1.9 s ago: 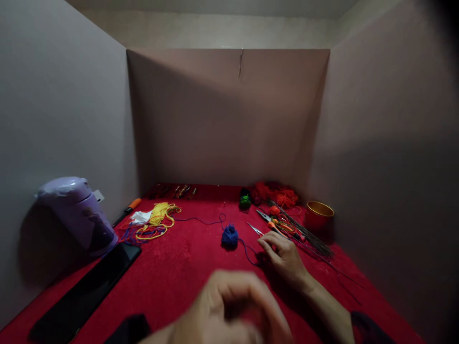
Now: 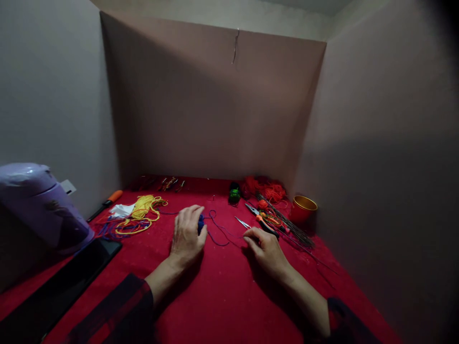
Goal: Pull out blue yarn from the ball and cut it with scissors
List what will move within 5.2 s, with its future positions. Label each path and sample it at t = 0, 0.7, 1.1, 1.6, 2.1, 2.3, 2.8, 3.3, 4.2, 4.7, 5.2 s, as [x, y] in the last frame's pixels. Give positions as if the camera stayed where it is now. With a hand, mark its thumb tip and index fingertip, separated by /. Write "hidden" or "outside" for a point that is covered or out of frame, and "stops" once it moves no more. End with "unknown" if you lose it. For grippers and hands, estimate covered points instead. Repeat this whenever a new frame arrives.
left hand: [205, 226]/[206, 212] [222, 234]/[224, 234] [218, 227]/[214, 229] [224, 236]/[224, 239] [225, 237]/[223, 240] [225, 235]/[221, 239] [227, 240]/[219, 248] [228, 240]/[220, 249] [211, 231]/[213, 234] [202, 222]/[204, 225] [212, 230]/[214, 233]
right hand: [247, 237]/[243, 240] [235, 237]/[236, 244] [218, 232]/[219, 243] [219, 239]/[219, 256] [221, 239]/[221, 257] [222, 239]/[226, 243] [223, 242]/[223, 239] [224, 241]/[227, 242] [290, 201]/[298, 212] [323, 198]/[329, 205] [238, 229]/[238, 220]

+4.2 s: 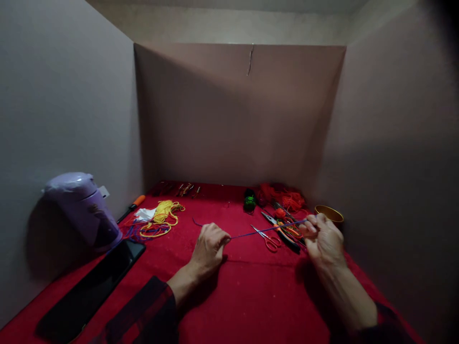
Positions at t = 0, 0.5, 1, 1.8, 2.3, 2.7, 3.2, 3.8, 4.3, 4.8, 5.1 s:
blue yarn ball: [215, 230] [215, 230] [215, 230] [215, 230] [215, 230] [215, 230] [224, 240] [221, 236] [207, 235] stops
left hand: [228, 238]/[231, 242] [220, 228]/[221, 232] [230, 237]/[232, 240] [224, 232]/[225, 238] [222, 231]/[222, 238] [221, 231]/[224, 237] [222, 238]/[225, 227] [222, 242]/[222, 222] [210, 239]/[216, 229] [219, 237]/[219, 230] [219, 233]/[219, 231]
right hand: [313, 211]/[323, 223] [352, 209]/[361, 217] [256, 238]/[256, 228] [270, 224]/[271, 236] [282, 219]/[278, 229] [280, 220]/[277, 229] [280, 220]/[277, 228] [278, 220]/[275, 228] [266, 216]/[264, 224] [263, 211]/[262, 220] [264, 209]/[262, 218]

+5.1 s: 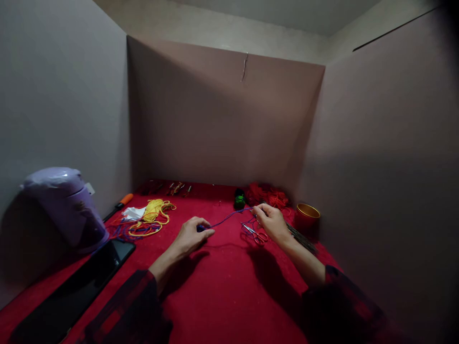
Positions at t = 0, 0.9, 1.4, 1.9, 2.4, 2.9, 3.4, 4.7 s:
blue yarn ball: [201, 228] [216, 245] stops
left hand: [212, 230]/[211, 228] [211, 227]/[212, 230] [214, 230]/[215, 232] [220, 228]/[218, 231] [216, 226]/[218, 222] [222, 229]/[225, 230] [222, 235]/[223, 236] [225, 232]/[225, 229]
right hand: [254, 207]/[252, 215] [217, 226]/[212, 225] [225, 228]/[221, 233] [228, 225]/[226, 230] [233, 221]/[232, 226] [226, 228]/[224, 232] [233, 221]/[233, 226] [224, 231]/[224, 237]

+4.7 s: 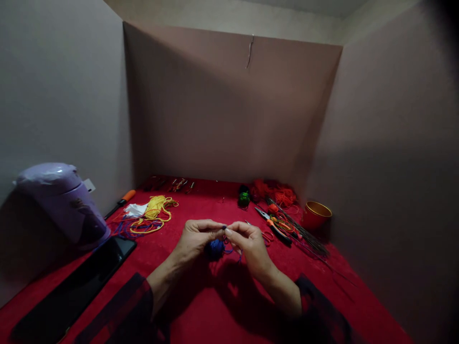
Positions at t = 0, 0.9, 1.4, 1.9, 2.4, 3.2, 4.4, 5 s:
left hand: [228, 232]/[227, 228] [225, 236]/[223, 233] [225, 238]/[223, 234] [225, 239]/[223, 236] [222, 227]/[218, 228] [195, 202]/[192, 204] [139, 187]/[130, 193] [144, 191]/[139, 192]
right hand: [226, 231]/[226, 237] [224, 241]/[228, 247] [223, 242]/[229, 249] [225, 245]/[227, 247] [225, 231]/[222, 235] [223, 232]/[223, 242] [247, 221]/[248, 227] [245, 222]/[246, 228]

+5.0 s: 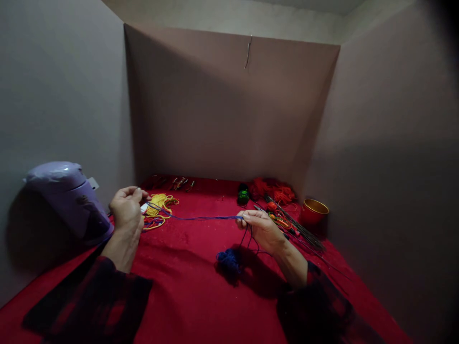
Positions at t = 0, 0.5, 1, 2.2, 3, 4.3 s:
left hand: [146, 189]/[141, 189] [232, 234]/[234, 232] [231, 232]/[229, 240] [225, 230]/[222, 231] [224, 230]/[224, 238] [222, 223]/[218, 222]
right hand: [243, 218]/[243, 224] [232, 225]/[235, 237] [230, 226]/[235, 239] [228, 224]/[234, 237] stops

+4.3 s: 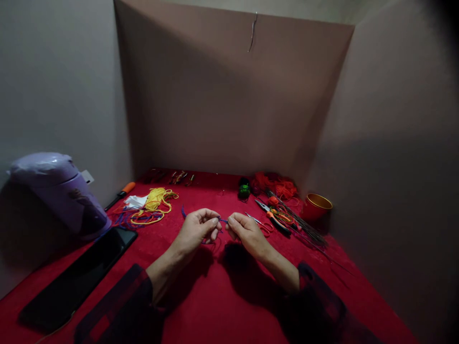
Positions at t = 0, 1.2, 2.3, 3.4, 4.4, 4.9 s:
left hand: [223, 219]/[219, 218] [138, 169]/[134, 168] [67, 15]/[64, 12] [168, 127]/[169, 127] [178, 201]/[173, 211] [188, 201]/[184, 201]
right hand: [228, 218]/[233, 233] [243, 211]/[243, 221] [248, 215]/[246, 222] [246, 211]/[243, 220] [244, 212]/[242, 221] [242, 212]/[239, 220]

